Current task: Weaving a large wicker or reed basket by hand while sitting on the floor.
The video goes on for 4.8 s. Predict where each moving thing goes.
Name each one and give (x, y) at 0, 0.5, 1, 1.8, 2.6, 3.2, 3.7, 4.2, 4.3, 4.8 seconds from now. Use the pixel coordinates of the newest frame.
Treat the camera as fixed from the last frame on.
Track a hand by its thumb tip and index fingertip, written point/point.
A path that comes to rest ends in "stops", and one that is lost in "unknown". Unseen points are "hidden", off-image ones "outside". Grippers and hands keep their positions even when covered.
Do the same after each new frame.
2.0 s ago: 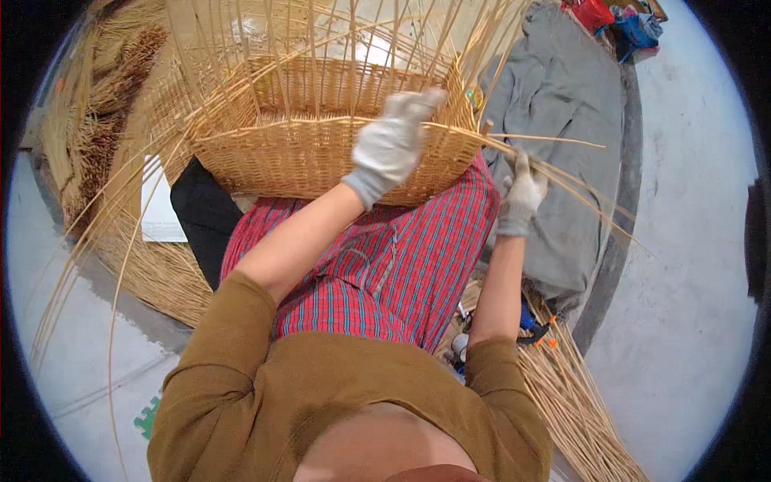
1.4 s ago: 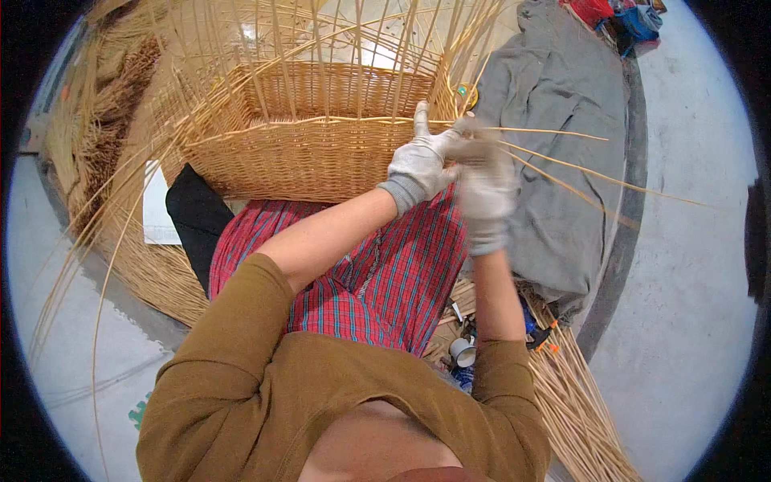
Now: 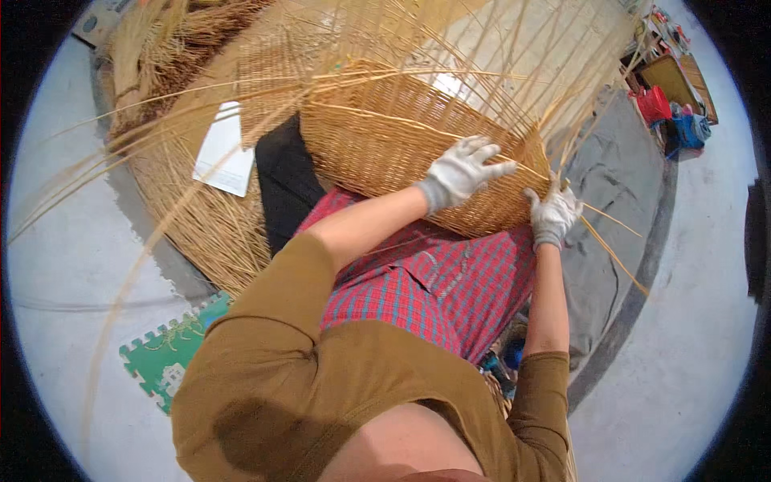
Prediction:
large rectangular wicker basket: (422, 145) (393, 134) (397, 114) (414, 122) (434, 154) (426, 132) (422, 133) (417, 138) stops
left hand: (479, 177)/(505, 160) (270, 140)/(278, 129) (255, 96)/(275, 92) (348, 103)/(326, 96) (336, 108)/(321, 103) (379, 110)/(371, 95) (389, 106)/(386, 106) (426, 117)/(419, 114) (436, 126)/(426, 125) (475, 133)/(469, 118)
right hand: (529, 191)/(554, 173) (257, 201)/(244, 179) (427, 108)/(414, 119) (377, 43)/(375, 33) (362, 88)/(387, 55) (451, 142)/(457, 136) (457, 125)/(448, 119) (489, 156)/(494, 149) (488, 114)/(502, 97) (522, 183)/(525, 177)

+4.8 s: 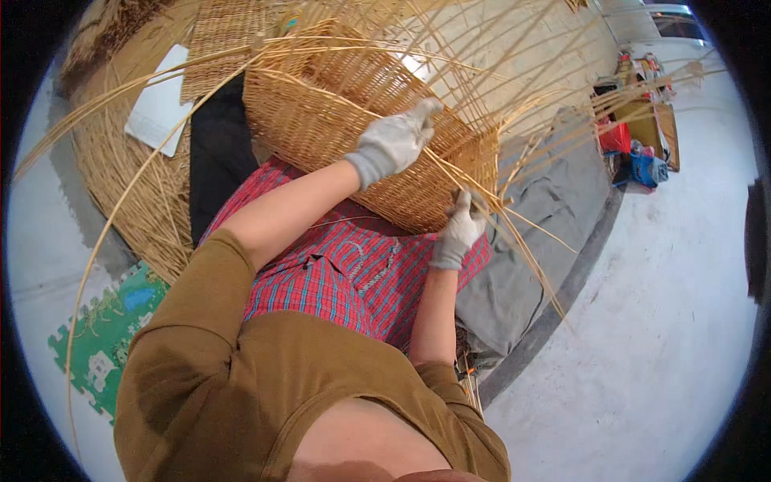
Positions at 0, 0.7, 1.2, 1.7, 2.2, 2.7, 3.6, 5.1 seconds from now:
large rectangular wicker basket: (371, 127) (379, 135) (383, 127) (382, 123) (350, 118) (355, 109) (365, 110) (399, 130)
left hand: (432, 133)/(430, 115) (447, 182)/(480, 163) (364, 151)/(373, 143) (268, 92)/(275, 65) (281, 80)/(281, 69) (262, 76)/(265, 72) (332, 77)/(327, 87) (432, 166)/(464, 160)
right hand: (468, 191)/(472, 186) (523, 154)/(533, 144) (420, 173)/(417, 164) (330, 26)/(373, 46) (345, 7)/outside (367, 94)/(345, 95) (398, 131)/(394, 125) (509, 184)/(521, 174)

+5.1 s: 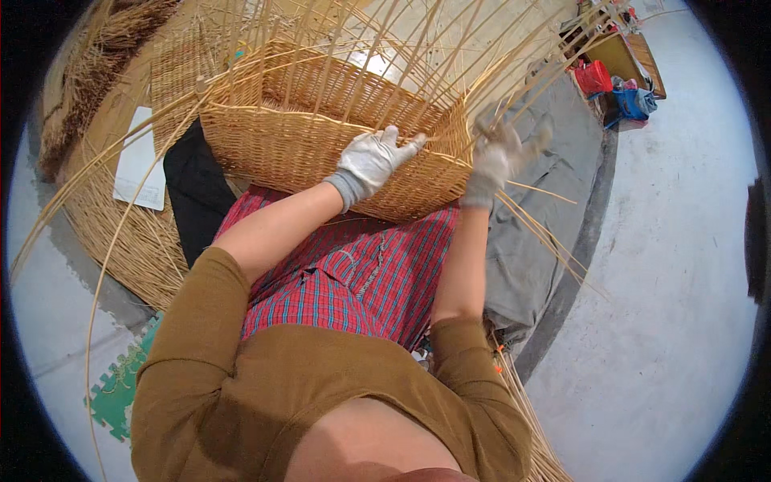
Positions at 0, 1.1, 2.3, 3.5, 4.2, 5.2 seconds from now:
large rectangular wicker basket: (337, 130) (264, 134) (266, 128) (313, 127) (333, 131) (292, 127)
left hand: (390, 153)/(420, 138) (206, 128)/(209, 121) (236, 95)/(218, 85) (317, 131)/(339, 102) (382, 145)/(405, 133) (224, 110)/(212, 107)
right hand: (477, 148)/(486, 134) (194, 190)/(177, 168) (335, 131)/(337, 121) (352, 64)/(386, 21) (479, 157)/(495, 150) (247, 72)/(283, 59)

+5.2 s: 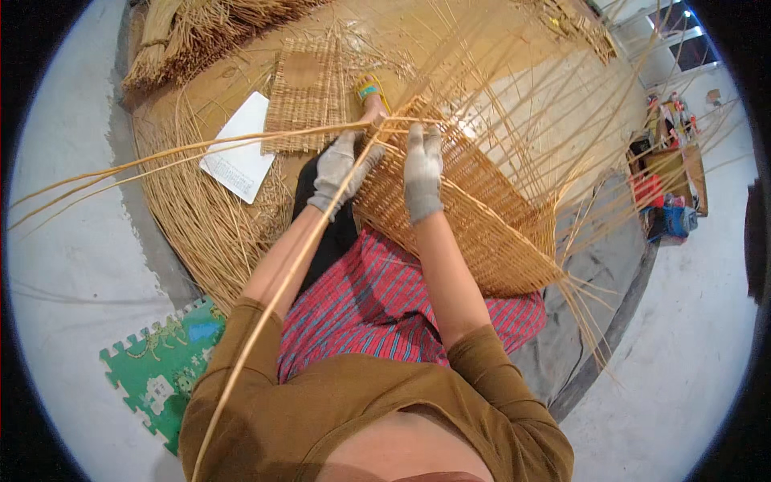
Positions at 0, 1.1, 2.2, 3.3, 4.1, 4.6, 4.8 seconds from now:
large rectangular wicker basket: (458, 205) (453, 198) (452, 199) (458, 207) (471, 213) (443, 200) (452, 201)
left hand: (376, 150)/(360, 139) (360, 156)/(362, 138) (424, 194)/(454, 178) (502, 241)/(523, 236) (537, 257)/(540, 257) (547, 260)/(556, 251) (394, 178)/(390, 167)
right hand: (411, 126)/(436, 125) (435, 132)/(420, 140) (497, 162)/(508, 144) (563, 263)/(569, 259) (551, 264)/(580, 254) (561, 252)/(559, 256) (563, 259)/(568, 260)

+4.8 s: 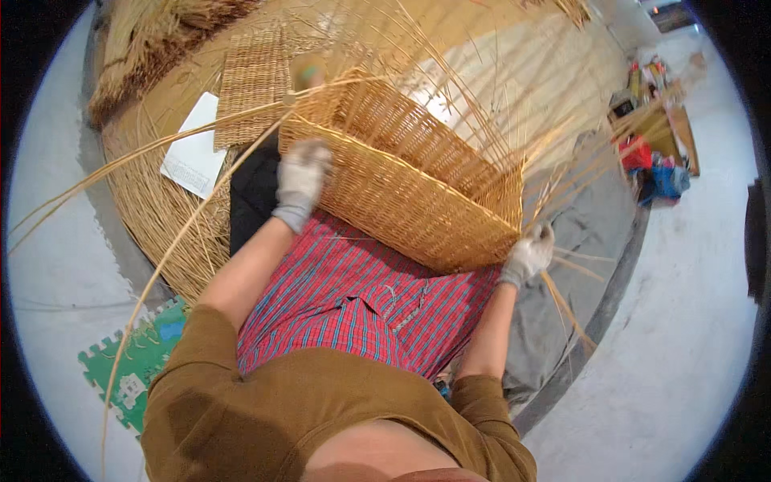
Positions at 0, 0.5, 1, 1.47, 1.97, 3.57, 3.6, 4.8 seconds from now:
large rectangular wicker basket: (404, 171) (389, 164) (385, 161) (388, 163) (393, 161) (412, 178) (416, 181) (410, 177)
left hand: (329, 152)/(326, 141) (280, 131)/(281, 128) (308, 129)/(315, 108) (319, 113)/(315, 101) (320, 119)/(309, 99) (437, 193)/(470, 184) (442, 196)/(474, 186) (469, 220)/(482, 208)
right hand: (534, 224)/(540, 225) (232, 178)/(233, 165) (351, 174)/(346, 174) (358, 49)/(356, 25) (412, 174)/(412, 169) (525, 235)/(530, 231) (523, 245)/(526, 241) (501, 243)/(526, 217)

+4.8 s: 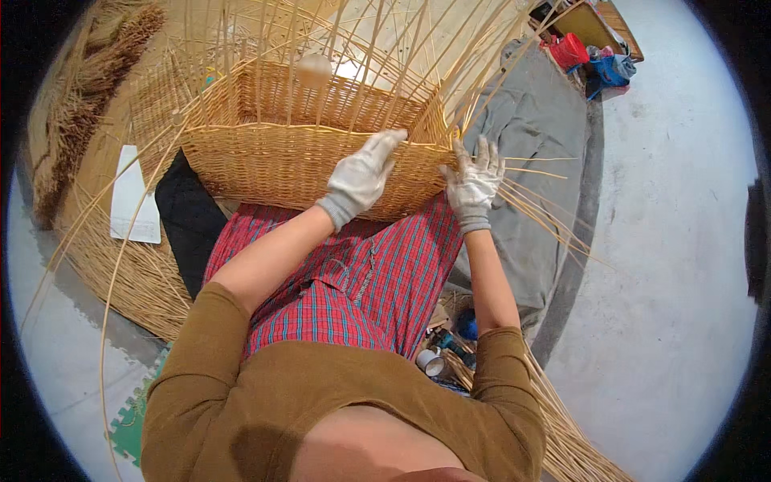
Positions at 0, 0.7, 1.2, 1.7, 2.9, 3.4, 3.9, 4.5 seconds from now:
large rectangular wicker basket: (319, 139) (306, 138) (303, 139) (300, 140) (312, 140) (318, 135) (321, 137) (310, 154)
left hand: (394, 158)/(404, 141) (326, 191)/(327, 178) (256, 166)/(254, 141) (232, 133)/(247, 102) (280, 76)/(269, 65) (337, 115)/(334, 89) (407, 155)/(432, 139) (417, 107)/(416, 97)
right hand: (444, 171)/(461, 136) (337, 172)/(344, 137) (320, 84)/(325, 75) (312, 73)/(343, 38) (402, 139)/(402, 139) (428, 138)/(429, 129) (471, 159)/(486, 153) (431, 116)/(447, 110)

